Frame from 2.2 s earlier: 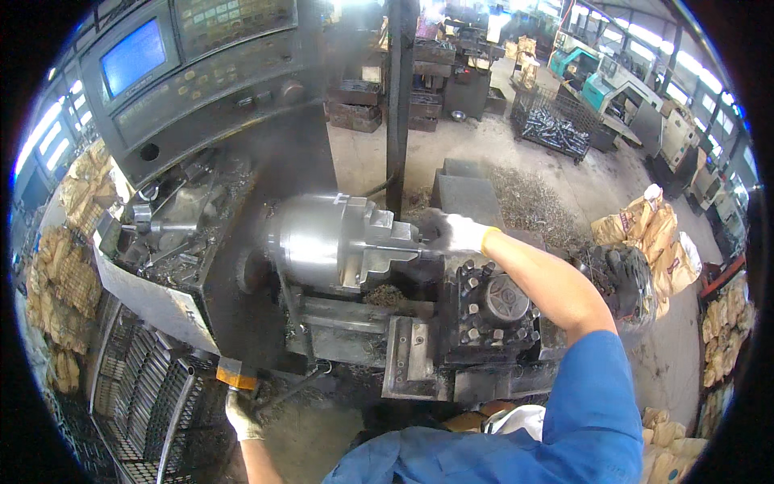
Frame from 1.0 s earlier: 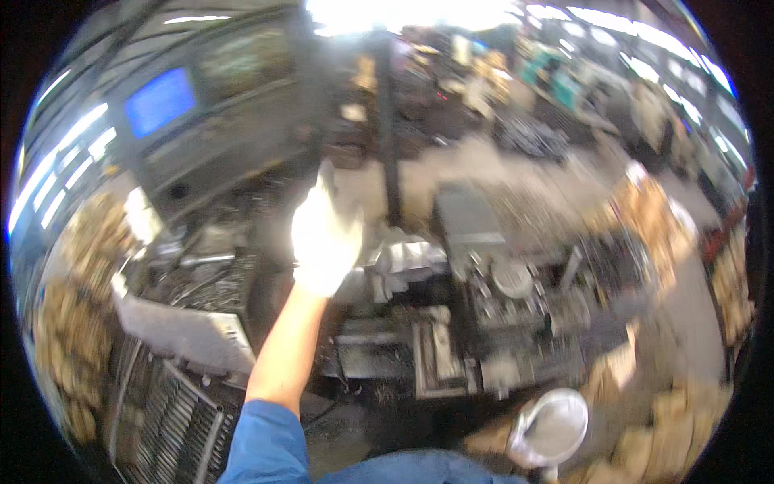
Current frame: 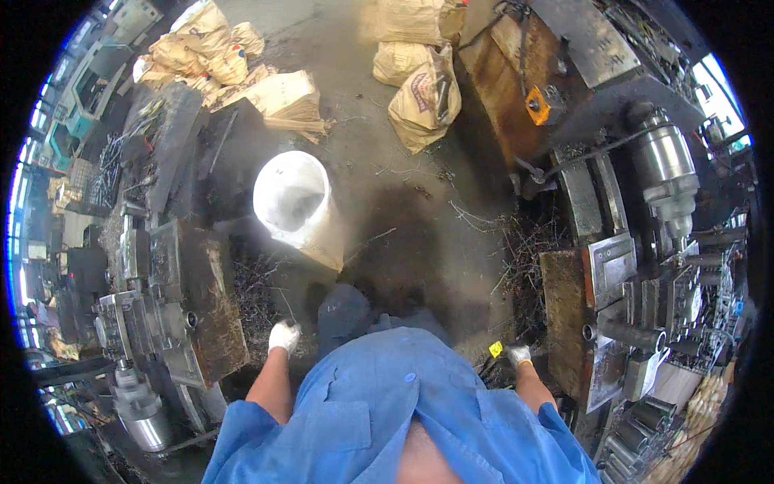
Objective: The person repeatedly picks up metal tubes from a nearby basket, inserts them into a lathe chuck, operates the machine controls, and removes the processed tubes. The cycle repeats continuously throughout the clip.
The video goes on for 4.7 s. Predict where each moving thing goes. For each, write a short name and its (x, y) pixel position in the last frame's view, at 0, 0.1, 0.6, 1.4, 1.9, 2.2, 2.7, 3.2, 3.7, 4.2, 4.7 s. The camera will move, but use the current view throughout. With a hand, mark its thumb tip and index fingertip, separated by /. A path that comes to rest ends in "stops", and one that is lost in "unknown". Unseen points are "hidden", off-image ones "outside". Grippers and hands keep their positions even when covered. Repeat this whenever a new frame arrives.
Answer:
thin metal chip rod: hidden hidden hidden hidden (694, 287) (691, 299) (679, 273) (666, 249) (699, 271) (673, 258) (668, 290)
left hand: (296, 321)/(291, 322) (303, 295)/(295, 294) (319, 264)/(311, 259) (478, 170)/(473, 171) (484, 95)/(475, 82) (496, 101)/(496, 109) (496, 184)/(493, 178) (503, 192)/(501, 186) (507, 198)/(506, 196) (522, 202)/(521, 200) (538, 209)/(537, 205)
right hand: (501, 353)/(500, 351) (498, 360)/(497, 358) (482, 359)/(477, 358) (700, 347)/(710, 340) (691, 298)/(690, 300) (685, 304)/(694, 304) (652, 265)/(653, 244) (670, 246)/(659, 244) (721, 295)/(720, 293) (670, 271)/(675, 256) (668, 321)/(666, 316)

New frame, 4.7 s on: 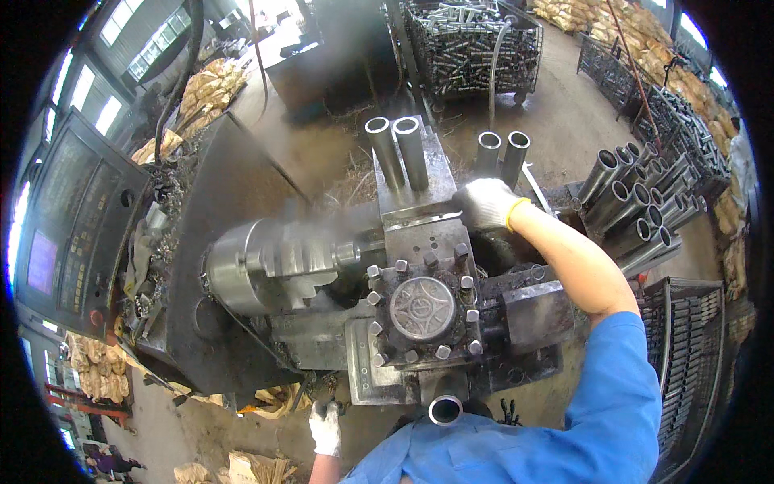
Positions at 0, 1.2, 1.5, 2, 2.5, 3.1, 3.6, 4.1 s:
steel tube: (348, 253) (375, 245) (419, 231) (406, 253) stops
steel tube: (445, 410) (445, 410) (445, 410) (445, 410) (404, 392) (398, 212) (390, 242) (370, 243)
left hand: (333, 405)/(331, 401) (356, 271)/(347, 235) (352, 257)/(341, 231) (262, 277)/(236, 242) (267, 276)/(257, 226) (317, 375)/(310, 366) (247, 420)/(256, 418) (245, 417)/(253, 417)
right hand: (469, 214)/(463, 211) (405, 246)/(393, 246) (455, 249)/(450, 239) (485, 421)/(481, 371) (465, 414)/(459, 365) (448, 219)/(442, 194) (414, 252)/(402, 234) (389, 250)/(367, 227)

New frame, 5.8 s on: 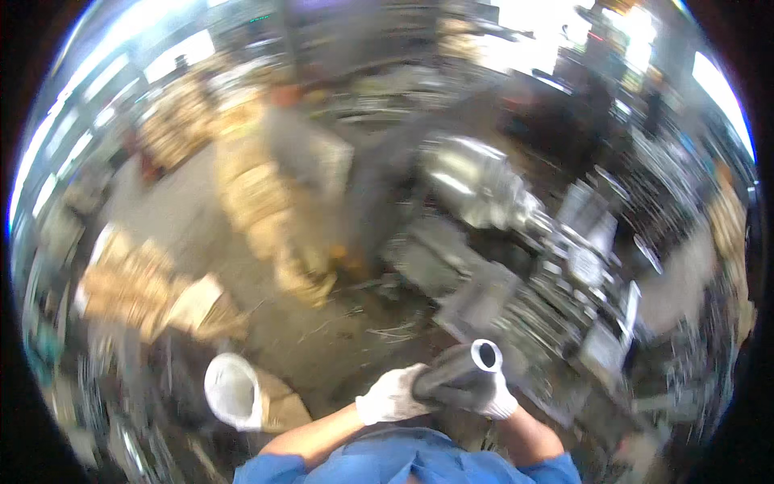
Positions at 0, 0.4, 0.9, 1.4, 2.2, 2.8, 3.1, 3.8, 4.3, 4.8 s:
steel tube: (456, 370) (262, 392) (130, 438) (110, 447) (102, 458) (105, 459) (109, 466) hidden hidden hidden
left hand: (439, 405)/(433, 374) (290, 452)/(288, 452) outside outside outside outside unknown
right hand: (436, 394)/(440, 368) (260, 408)/(254, 383) (125, 414)/(129, 423) (104, 435)/(109, 447) (97, 449)/(102, 453) (103, 454)/(106, 455) (107, 462)/(110, 465) unknown

